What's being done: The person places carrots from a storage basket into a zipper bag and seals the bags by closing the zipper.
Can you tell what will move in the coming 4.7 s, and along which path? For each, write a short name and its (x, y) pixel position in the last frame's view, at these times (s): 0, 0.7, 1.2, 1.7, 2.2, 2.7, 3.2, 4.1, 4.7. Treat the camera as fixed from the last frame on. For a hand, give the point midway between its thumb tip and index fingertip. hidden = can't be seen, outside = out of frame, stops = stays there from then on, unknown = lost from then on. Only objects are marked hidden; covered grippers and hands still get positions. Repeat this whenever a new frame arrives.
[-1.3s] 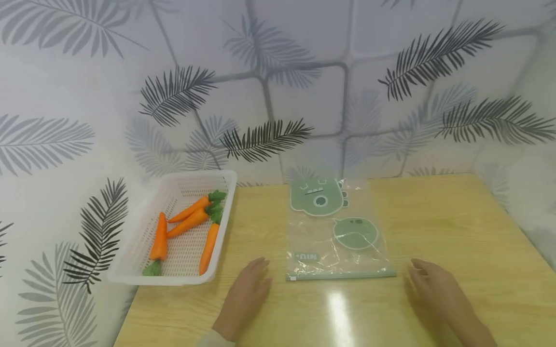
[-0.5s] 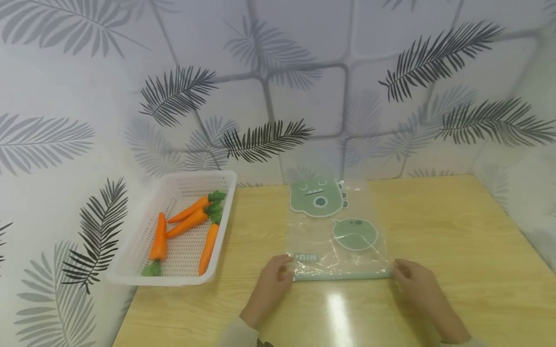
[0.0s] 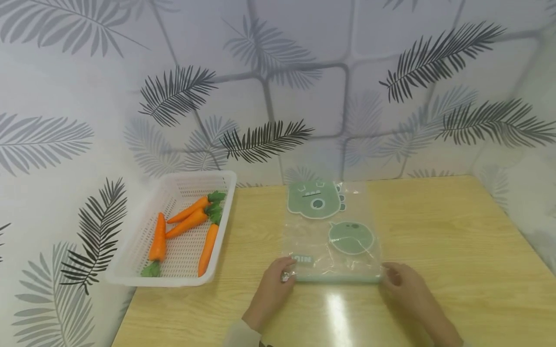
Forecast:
clear zipper bag with green print: (331, 231) (331, 233) (333, 234) (333, 235) (335, 237) (345, 241) (350, 248) (356, 258) (356, 258)
left hand: (296, 260) (294, 259) (297, 261) (300, 263) (297, 259) (292, 257) (308, 267) (292, 261) (291, 257)
right hand: (376, 263) (351, 274) (337, 273) (335, 273) (336, 271) (333, 270) (330, 270) (352, 244) (364, 245)

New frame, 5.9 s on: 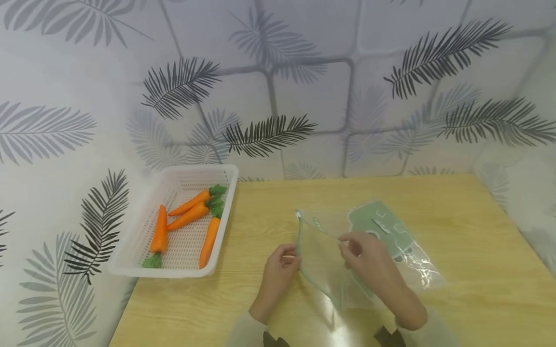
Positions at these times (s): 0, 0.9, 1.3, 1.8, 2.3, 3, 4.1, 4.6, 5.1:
clear zipper bag with green print: (361, 256) (359, 255) (356, 252) (364, 240) (361, 242) (358, 243) (366, 243) stops
left hand: (299, 246) (295, 243) (295, 236) (272, 230) (211, 226) (211, 210) unknown
right hand: (336, 237) (336, 243) (348, 233) (366, 215) (361, 216) (358, 219) (369, 221) (363, 221) (364, 222)

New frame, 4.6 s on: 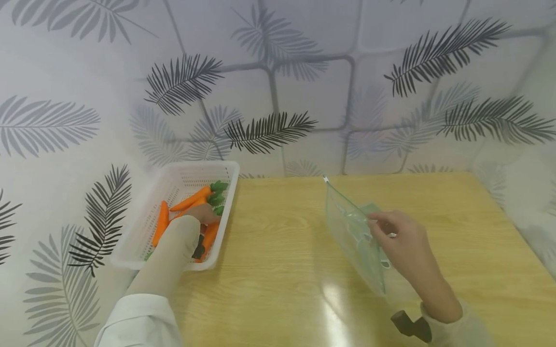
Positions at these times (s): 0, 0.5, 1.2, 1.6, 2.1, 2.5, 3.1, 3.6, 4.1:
clear zipper bag with green print: (361, 239) (363, 239) (363, 237) (366, 237) (369, 236) (368, 237) (366, 242) (370, 244) (372, 246)
orange carrot with green top: (208, 230) (204, 227) (205, 188) (230, 174) (272, 178) (310, 188) (322, 191) (326, 196) (327, 204)

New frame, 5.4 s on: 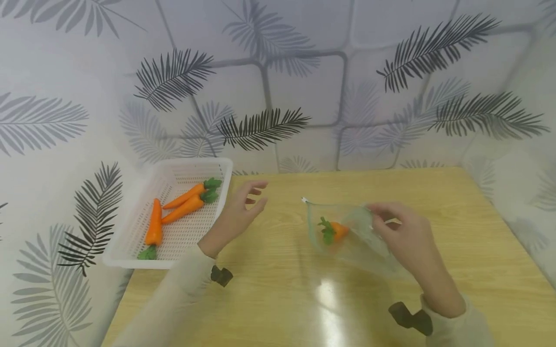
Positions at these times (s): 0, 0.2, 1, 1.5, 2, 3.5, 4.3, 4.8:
clear zipper bag with green print: (358, 239) (362, 236) (366, 226) stops
orange carrot with green top: (338, 231) (341, 229) (372, 235) (375, 235) (376, 236) (375, 240) stops
orange carrot with green top: (155, 227) (155, 227) (155, 227) (155, 225) (157, 224) (164, 207) (176, 189) (205, 187)
left hand: (269, 189) (247, 189) (171, 210) (165, 219) (169, 227) (167, 209) (180, 195) (206, 194)
right hand: (365, 210) (368, 206) (378, 199) (385, 197) (384, 198) (384, 200) stops

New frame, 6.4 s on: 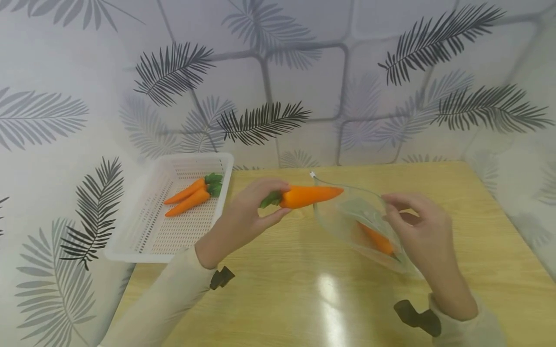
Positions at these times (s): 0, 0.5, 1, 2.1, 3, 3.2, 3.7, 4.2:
orange carrot with green top: (377, 239) (375, 241) (373, 241) (377, 246) (382, 247) stops
orange carrot with green top: (308, 196) (314, 200) (320, 203) (363, 238) stops
left hand: (289, 199) (298, 200) (307, 202) (306, 203) (243, 192) (227, 188) (212, 176) (205, 174)

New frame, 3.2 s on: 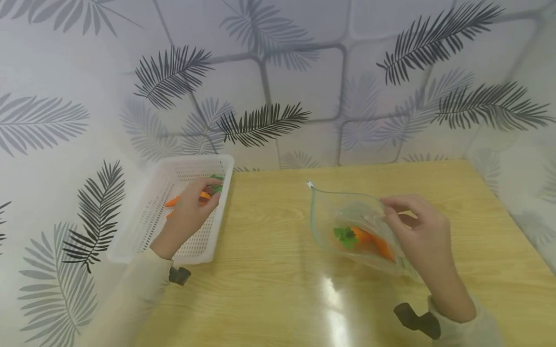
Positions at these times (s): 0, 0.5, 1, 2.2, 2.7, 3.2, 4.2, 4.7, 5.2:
orange carrot with green top: (190, 205) (190, 205) (190, 205) (199, 201) (199, 205) (200, 213) (195, 185) (200, 176) hidden
left hand: (227, 190) (212, 178) (205, 176) (216, 195) (214, 203) (214, 210) (200, 187) (203, 173) (229, 177)

